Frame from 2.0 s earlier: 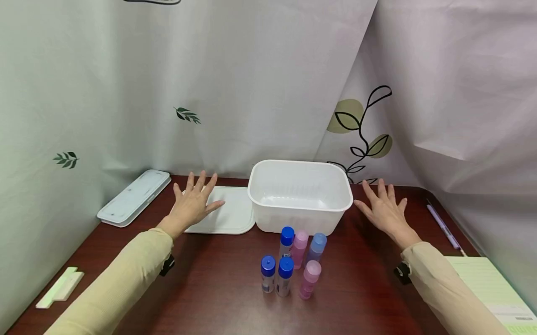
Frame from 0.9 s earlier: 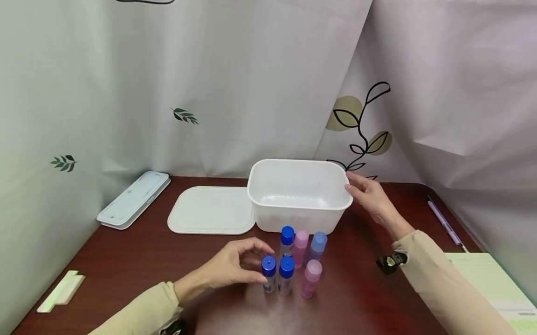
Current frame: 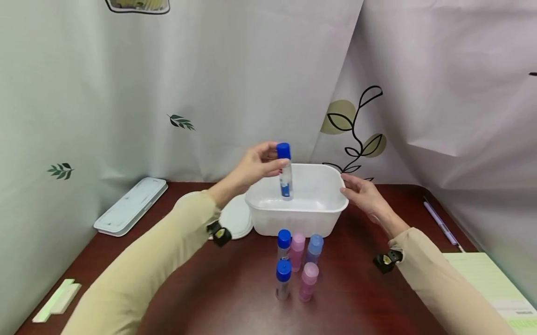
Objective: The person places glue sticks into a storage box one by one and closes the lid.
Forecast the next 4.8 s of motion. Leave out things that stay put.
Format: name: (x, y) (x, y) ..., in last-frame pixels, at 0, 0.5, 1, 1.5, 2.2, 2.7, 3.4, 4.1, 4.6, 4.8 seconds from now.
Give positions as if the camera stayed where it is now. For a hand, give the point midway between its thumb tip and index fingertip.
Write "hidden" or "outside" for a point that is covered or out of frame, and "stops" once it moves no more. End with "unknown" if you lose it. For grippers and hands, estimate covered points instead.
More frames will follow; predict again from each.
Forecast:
clear glue stick with dark blue cap: (285, 171) (314, 190) (320, 194) (322, 193) (324, 188) stops
clear glue stick with dark blue cap: (283, 279) (283, 279) (283, 279) (283, 279) (283, 279) (284, 279) (282, 188) (321, 200) stops
left hand: (283, 159) (314, 182) (321, 187) (322, 179) (277, 229) (284, 274) (279, 170) (323, 196) stops

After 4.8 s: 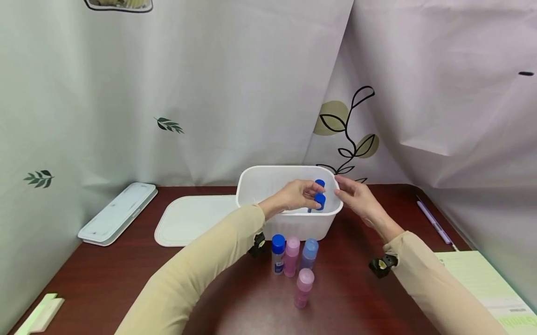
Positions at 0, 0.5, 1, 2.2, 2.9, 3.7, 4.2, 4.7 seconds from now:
clear glue stick with dark blue cap: (278, 254) (278, 254) (278, 255) (288, 190) (294, 194) (297, 191) stops
pink glue stick: (304, 288) (304, 288) (304, 288) (304, 288) (304, 288) (304, 288) (304, 287) (297, 264)
left hand: (320, 201) (278, 222) (276, 247) (286, 177) (294, 186) (288, 243) (307, 282) (297, 244)

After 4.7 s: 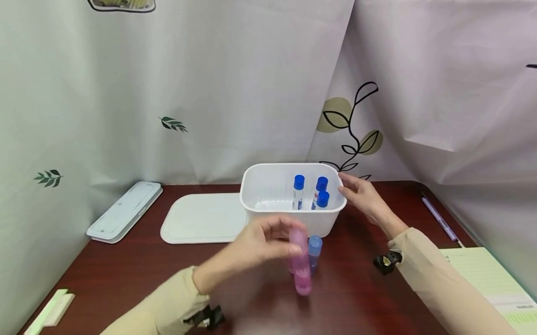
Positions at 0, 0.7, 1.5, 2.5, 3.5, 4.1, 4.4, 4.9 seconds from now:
pink glue stick: (300, 261) (300, 192) (298, 199) stops
pink glue stick: (294, 253) (294, 253) (294, 253) (296, 254) (277, 186) (276, 193) stops
left hand: (300, 240) (301, 184) (300, 195) (299, 248) (275, 173) (276, 185) (273, 178) (302, 219)

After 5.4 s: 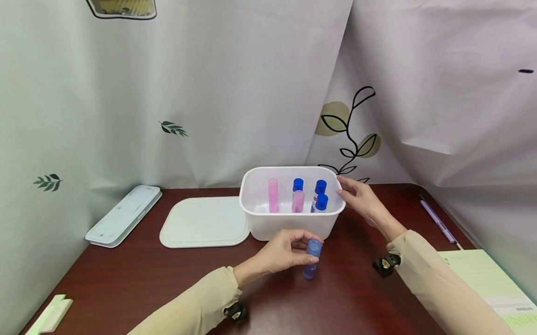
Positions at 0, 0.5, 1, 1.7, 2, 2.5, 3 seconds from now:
light blue glue stick: (311, 259) (288, 199) (275, 191) (278, 202) stops
left hand: (318, 255) (285, 184) (273, 181) (278, 206) (276, 202) (207, 186) unknown

